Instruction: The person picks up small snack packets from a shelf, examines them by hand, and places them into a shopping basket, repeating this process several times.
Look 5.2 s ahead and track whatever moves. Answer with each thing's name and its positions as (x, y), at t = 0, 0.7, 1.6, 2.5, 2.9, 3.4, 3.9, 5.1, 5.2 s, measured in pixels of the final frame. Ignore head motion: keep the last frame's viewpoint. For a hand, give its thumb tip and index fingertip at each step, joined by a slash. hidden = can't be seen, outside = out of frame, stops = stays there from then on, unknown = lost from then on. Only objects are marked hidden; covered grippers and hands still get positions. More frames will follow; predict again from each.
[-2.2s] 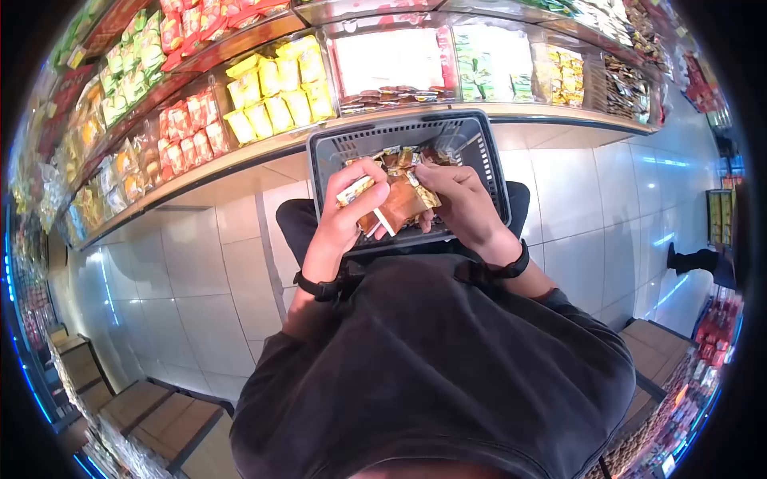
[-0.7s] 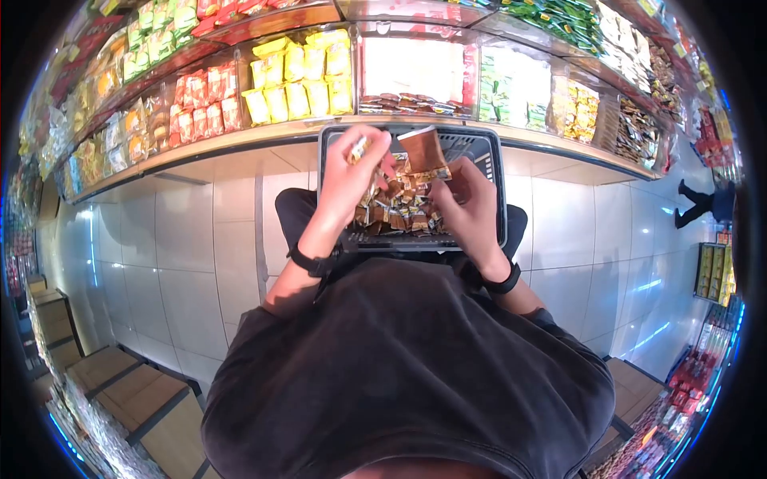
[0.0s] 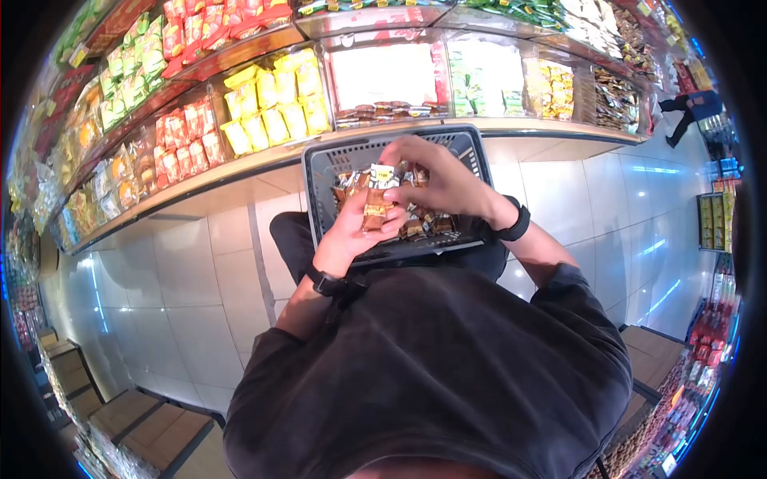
brown snack packet: (380, 192) (416, 98) hidden hidden hidden hidden hidden hidden hidden
brown snack packet: hidden (366, 212) (382, 214) (389, 200) (391, 193) (388, 187) (391, 187) (426, 97) (424, 98)
brown snack packet: hidden hidden (361, 200) (353, 180) (351, 178) (353, 188) (369, 202) (354, 204) (355, 204)
left hand: (372, 182)/(391, 198) (367, 183)/(380, 190) (378, 186)/(395, 184) (387, 175)/(383, 190) (387, 167)/(384, 182) (379, 177)/(393, 181) (403, 210)/(398, 205) (376, 203)/(377, 203) (378, 204)/(378, 203)
right hand: (392, 196)/(385, 163) (421, 100)/(418, 100) (394, 194)/(391, 183) (387, 233)/(380, 222) (394, 221)/(389, 216) (404, 190)/(412, 166) (394, 192)/(396, 190) (436, 98)/(428, 95) (437, 101)/(428, 98)

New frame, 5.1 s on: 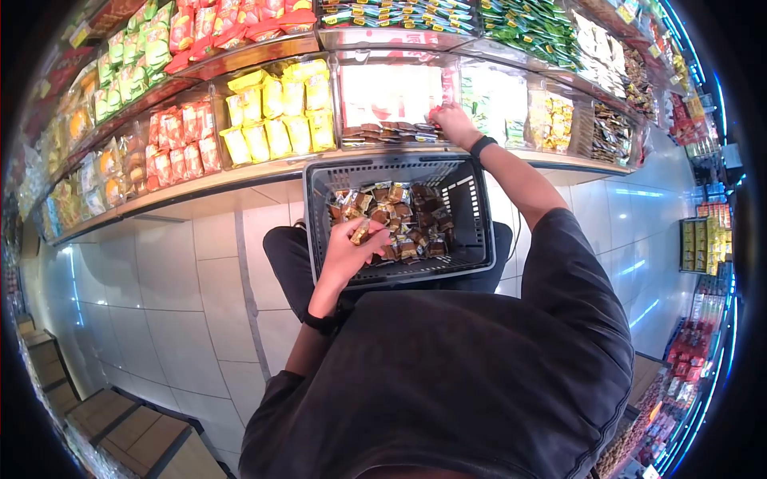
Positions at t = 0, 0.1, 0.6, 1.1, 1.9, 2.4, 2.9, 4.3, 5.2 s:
brown snack packet: (362, 232) (363, 232) (368, 237) (374, 243) (364, 224) (350, 232) (354, 221) (357, 205) (379, 202)
brown snack packet: hidden hidden hidden hidden hidden hidden (409, 206) (411, 219) (452, 212)
left hand: (385, 233)/(385, 233) (386, 235)/(386, 233) (392, 237)/(390, 236) (376, 218)/(401, 232) (357, 210)/(351, 219) (353, 222)/(355, 219) (361, 219)/(362, 207) (387, 210)/(373, 193) (406, 208)/(394, 193)
right hand: (443, 125)/(435, 121) (444, 127)/(435, 123) (436, 139)/(426, 130) (433, 118)/(423, 104) (404, 201)/(405, 204) (389, 233)/(391, 208) (411, 206)/(405, 197) (422, 224)/(412, 231) (448, 220)/(454, 208)

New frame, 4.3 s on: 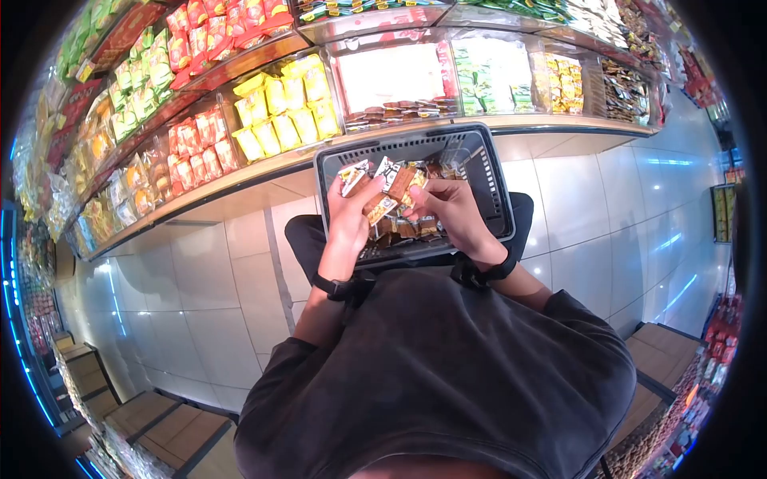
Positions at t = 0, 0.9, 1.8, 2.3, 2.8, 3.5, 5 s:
brown snack packet: (352, 178) (372, 173) (375, 202) (346, 188) (306, 203) (311, 200) (363, 192)
brown snack packet: (405, 186) (440, 172) (432, 187) (389, 184) (356, 102) (354, 116) hidden
brown snack packet: (380, 206) (387, 206) (395, 239) (359, 222) (329, 225) (334, 224) (391, 204)
left hand: (381, 180)/(368, 166) (398, 175)/(387, 163) (412, 217)/(396, 187) (358, 192)/(366, 184) (320, 197)/(322, 192) (324, 192)/(328, 188) (379, 186)/(386, 187)
right hand: (414, 188)/(407, 197) (436, 180)/(442, 168) (442, 179)/(451, 178) (423, 178)/(418, 171) (364, 103)/(356, 98) (355, 112)/(353, 110) (412, 206)/(404, 191)

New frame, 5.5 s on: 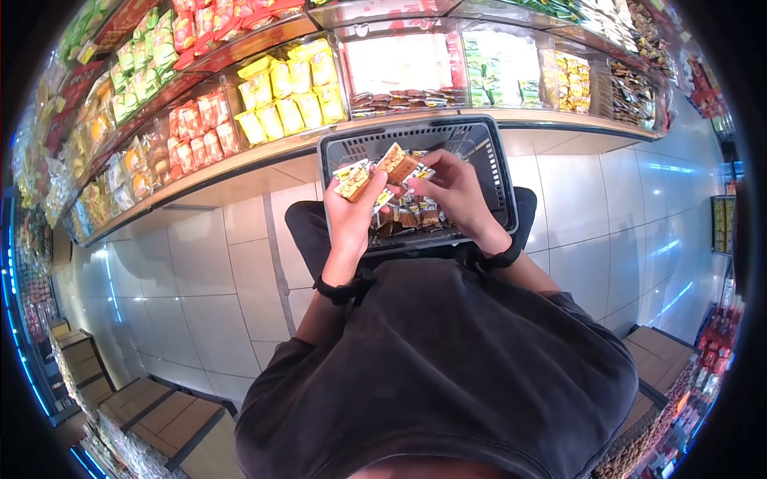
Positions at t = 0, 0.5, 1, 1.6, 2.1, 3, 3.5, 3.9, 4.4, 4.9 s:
brown snack packet: (354, 175) (345, 183) (328, 197) hidden hidden (359, 176) (351, 173) (348, 171) (350, 167) (355, 160)
brown snack packet: (404, 166) (404, 196) (396, 207) (377, 79) (381, 94) hidden hidden hidden hidden hidden
brown snack packet: (354, 188) (342, 198) (331, 212) (334, 185) (331, 189) (384, 188) (395, 199) (398, 195) stops
left hand: (384, 176)/(376, 166) (377, 192)/(366, 180) (368, 214)/(349, 194) (344, 178)/(347, 174) (344, 178)/(348, 176) (364, 171)/(375, 164) (375, 168)/(364, 160) (377, 163)/(363, 153) (379, 163)/(364, 153) (384, 160)/(371, 150)
right hand: (412, 181)/(414, 163) (429, 193)/(425, 184) (421, 200)/(421, 191) (387, 83)/(383, 79) (385, 95)/(386, 93) (383, 194)/(384, 174) (415, 202)/(409, 184) (408, 200)/(407, 201) (402, 206)/(400, 218) (409, 201)/(402, 212)

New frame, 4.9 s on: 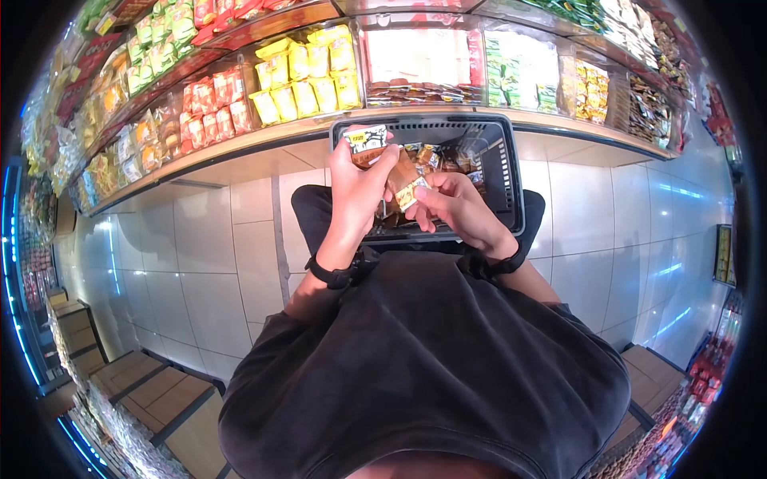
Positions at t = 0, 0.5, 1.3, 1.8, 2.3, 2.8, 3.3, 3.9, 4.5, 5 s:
brown snack packet: (367, 145) (368, 142) (373, 157) (352, 164) (354, 160) (367, 173) (398, 169) (430, 197) (412, 193) (442, 71)
brown snack packet: (405, 181) (414, 161) (410, 171) (424, 67) (410, 81) (392, 84) hidden hidden hidden hidden
left hand: (396, 147)/(384, 136) (386, 132)/(398, 130) (413, 170)/(391, 145) (363, 156)/(370, 158) (366, 156)/(368, 158) (346, 150)/(380, 164) (375, 153)/(397, 155) (414, 218)/(407, 180) (382, 180)/(388, 150) (354, 166)/(365, 160)
right hand: (418, 190)/(410, 201) (432, 176)/(407, 186) (414, 146)/(410, 157) (432, 66)/(435, 67) (424, 82)/(417, 76) (407, 93)/(408, 89) (429, 166)/(435, 158) (445, 176)/(448, 169) (441, 188)/(429, 179) (449, 74)/(446, 70)

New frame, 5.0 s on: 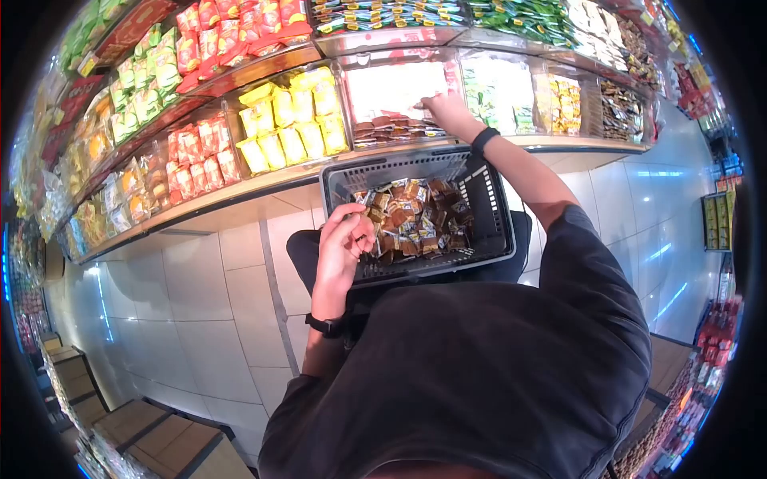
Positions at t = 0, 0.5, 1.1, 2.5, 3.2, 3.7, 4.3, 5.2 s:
brown snack packet: (424, 107) (409, 119) (412, 118) hidden hidden hidden hidden hidden
brown snack packet: hidden hidden hidden hidden (375, 200) (383, 203) (401, 209) (394, 217)
brown snack packet: hidden hidden hidden hidden (408, 199) (418, 242) (432, 215) (432, 225)
left hand: (354, 216)/(363, 209) (349, 217)/(357, 211) (357, 217)/(363, 212) (380, 205)/(380, 191) (380, 198)/(382, 190) (416, 223)/(430, 223) (423, 215)/(415, 201) (421, 225)/(415, 210)
right hand: (431, 110)/(428, 105) (418, 119)/(413, 115) (424, 121)/(417, 116) (400, 217)/(405, 211) (414, 210)/(417, 204) (436, 246)/(432, 240) (439, 222)/(445, 230) (454, 206)/(457, 219)

